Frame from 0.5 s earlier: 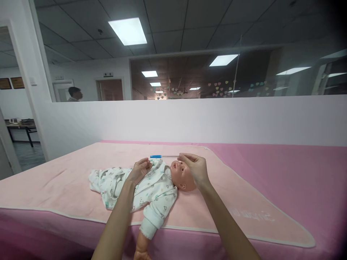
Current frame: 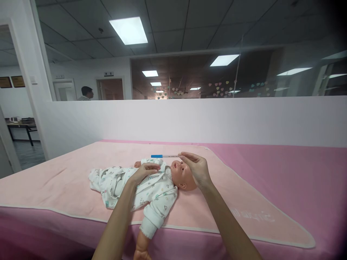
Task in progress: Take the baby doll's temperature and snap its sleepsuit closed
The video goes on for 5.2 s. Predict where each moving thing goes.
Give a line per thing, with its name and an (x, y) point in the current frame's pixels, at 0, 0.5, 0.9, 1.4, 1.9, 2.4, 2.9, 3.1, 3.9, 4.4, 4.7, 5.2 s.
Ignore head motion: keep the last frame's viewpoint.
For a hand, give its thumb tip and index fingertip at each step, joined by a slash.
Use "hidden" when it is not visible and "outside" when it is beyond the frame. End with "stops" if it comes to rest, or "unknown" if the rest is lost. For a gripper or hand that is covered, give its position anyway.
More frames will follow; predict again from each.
thermometer with blue tip: (166, 156) (190, 190) (197, 197) stops
left hand: (158, 172)/(160, 166) (164, 172)/(165, 169) (161, 170)/(163, 168) (159, 168)/(161, 168) (159, 168)/(161, 170) (160, 172)/(162, 170) (159, 171)/(162, 170) (158, 171)/(162, 171) (157, 171)/(159, 169) (153, 167)/(154, 160) (146, 173)/(149, 172) (149, 181)/(151, 177)
right hand: (181, 156)/(181, 153) (204, 186)/(203, 183) (211, 198)/(205, 198) (162, 172)/(159, 171) (160, 171)/(158, 170) (161, 172)/(158, 170) (162, 173)/(157, 170) (162, 173)/(158, 171) (161, 172)/(158, 171) (152, 177)/(150, 167) (150, 180)/(149, 172) (151, 176)/(152, 176)

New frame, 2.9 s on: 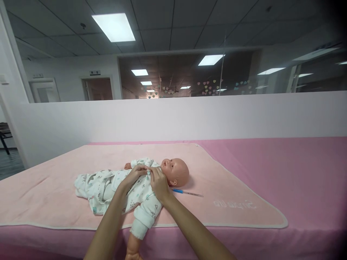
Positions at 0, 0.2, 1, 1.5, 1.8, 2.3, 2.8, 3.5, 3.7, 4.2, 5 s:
left hand: (149, 171)/(152, 169) (149, 171)/(152, 170) (147, 171)/(149, 168) (143, 167)/(144, 160) (136, 174)/(139, 172) (139, 181)/(141, 177) (138, 180)/(141, 176) (139, 179)/(141, 177) (138, 179)/(141, 177) (138, 179)/(141, 176) (138, 175)/(138, 169)
right hand: (152, 172)/(148, 170) (153, 172)/(148, 171) (151, 171)/(148, 170) (142, 177)/(139, 167) (140, 180)/(139, 172) (141, 176)/(142, 176) (142, 176)/(143, 176) (142, 176)/(143, 176) (141, 176)/(142, 176) (143, 176)/(141, 174) (141, 179)/(139, 179)

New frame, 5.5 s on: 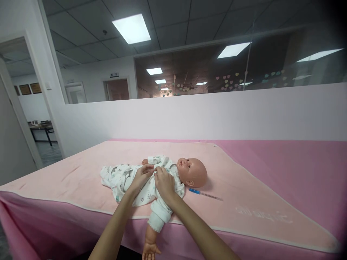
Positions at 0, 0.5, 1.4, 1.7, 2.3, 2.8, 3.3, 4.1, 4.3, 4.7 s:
left hand: (154, 171)/(154, 166) (141, 182)/(144, 180) (144, 182)/(145, 180) (144, 182)/(144, 180) (141, 182)/(141, 175) (142, 181)/(141, 176) (142, 181)/(142, 180) (140, 182)/(137, 184) (140, 182)/(137, 183) (142, 182)/(140, 182)
right hand: (157, 173)/(154, 171) (148, 182)/(145, 180) (148, 179)/(144, 179) (148, 178)/(144, 179) (147, 177)/(144, 177) (147, 177)/(144, 177) (144, 182)/(142, 177) (144, 183)/(143, 177) stops

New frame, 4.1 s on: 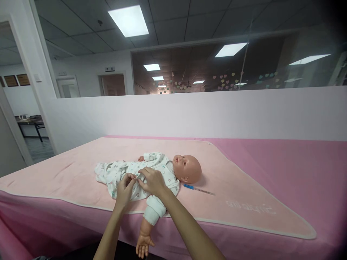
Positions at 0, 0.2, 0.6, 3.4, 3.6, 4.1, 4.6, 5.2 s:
thermometer with blue tip: (198, 189) (198, 189) (198, 189) (200, 189) (196, 188) (217, 140) (193, 131) (193, 147)
left hand: (136, 177)/(133, 180) (137, 177)/(134, 179) (138, 178)/(136, 178) (86, 149)/(125, 138) unknown
right hand: (140, 179)/(139, 173) (140, 178)/(139, 173) (140, 178)/(139, 175) (210, 194)/(206, 194) (213, 192)/(211, 197) (225, 121)/(236, 134) (208, 119)/(219, 130) (197, 130)/(206, 138)

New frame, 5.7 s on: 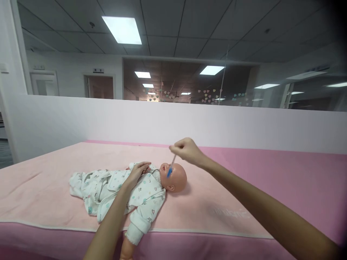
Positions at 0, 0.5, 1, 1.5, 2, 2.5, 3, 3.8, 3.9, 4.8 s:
thermometer with blue tip: (172, 165) (185, 201) stops
right hand: (174, 142)/(188, 149) (193, 188)/(199, 198) (169, 182)/(171, 191) (149, 179)/(143, 174) (149, 175)/(144, 171) (150, 173)/(145, 170) (157, 174)/(151, 169) (140, 183)/(136, 182) (139, 183)/(136, 182) (139, 180)/(137, 180)

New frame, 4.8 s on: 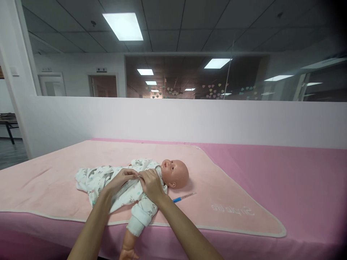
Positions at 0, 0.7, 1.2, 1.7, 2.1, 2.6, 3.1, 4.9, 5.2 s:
left hand: (138, 177)/(139, 177) (125, 178)/(127, 178) (127, 183)/(128, 181) (126, 177)/(125, 180) (130, 181)/(129, 185) (130, 179)/(127, 186) (123, 180)/(122, 184) (145, 162)/(148, 159) (144, 166)/(146, 163)
right hand: (141, 177)/(138, 176) (143, 175)/(139, 175) (142, 175)/(139, 175) (141, 175)/(139, 175) (142, 174)/(140, 175) (142, 174)/(140, 175) (148, 180)/(143, 178) (148, 158)/(150, 152) unknown

